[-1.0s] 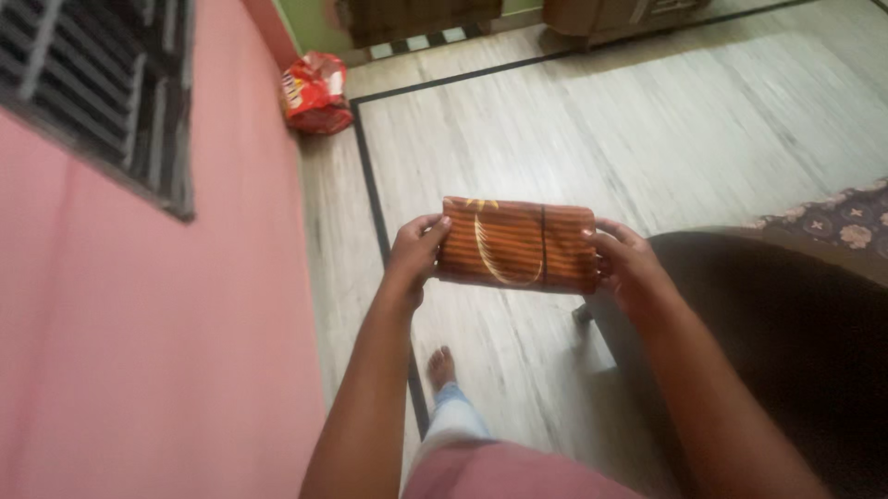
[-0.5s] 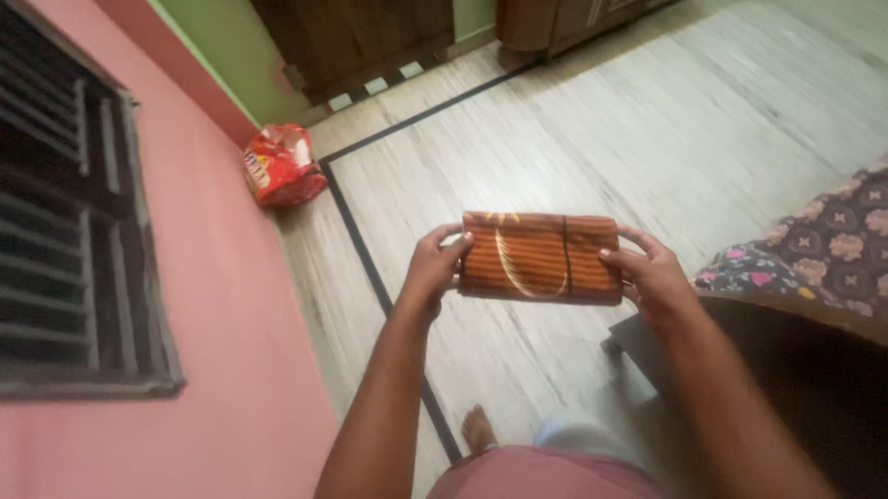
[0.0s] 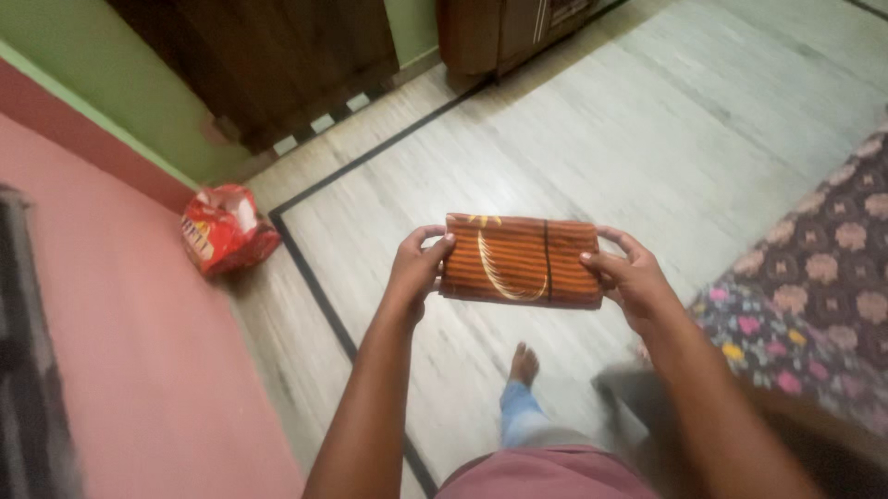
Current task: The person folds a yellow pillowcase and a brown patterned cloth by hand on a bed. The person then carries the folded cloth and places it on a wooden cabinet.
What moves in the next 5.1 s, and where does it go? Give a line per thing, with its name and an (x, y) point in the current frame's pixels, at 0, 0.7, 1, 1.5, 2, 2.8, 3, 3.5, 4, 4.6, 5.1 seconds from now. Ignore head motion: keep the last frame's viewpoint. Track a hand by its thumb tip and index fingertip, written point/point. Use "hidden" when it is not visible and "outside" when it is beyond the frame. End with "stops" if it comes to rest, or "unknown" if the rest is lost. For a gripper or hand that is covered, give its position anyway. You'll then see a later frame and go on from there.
folded orange-brown striped cloth: (522, 261) (539, 164) (538, 113) (531, 78) (535, 64) (523, 62) (519, 67) (520, 89) (523, 97) (528, 93) (526, 85)
left hand: (453, 236)/(449, 232) (485, 127)/(481, 133) (487, 75)/(483, 83) (486, 45)/(493, 57) (492, 39)/(499, 50) (490, 34)/(492, 44) (492, 41)/(490, 48) (491, 69)/(489, 71) (492, 80)/(490, 81) (504, 73)/(498, 74) (535, 92)/(537, 75)
right hand: (587, 257)/(595, 232) (597, 165)/(603, 156) (591, 110)/(599, 106) (577, 76)/(581, 80) (578, 60)/(576, 67) (560, 62)/(558, 68) (553, 69)/(552, 76) (550, 88)/(549, 93) (550, 98)/(552, 101) (555, 98)/(561, 102) (526, 101)/(539, 82)

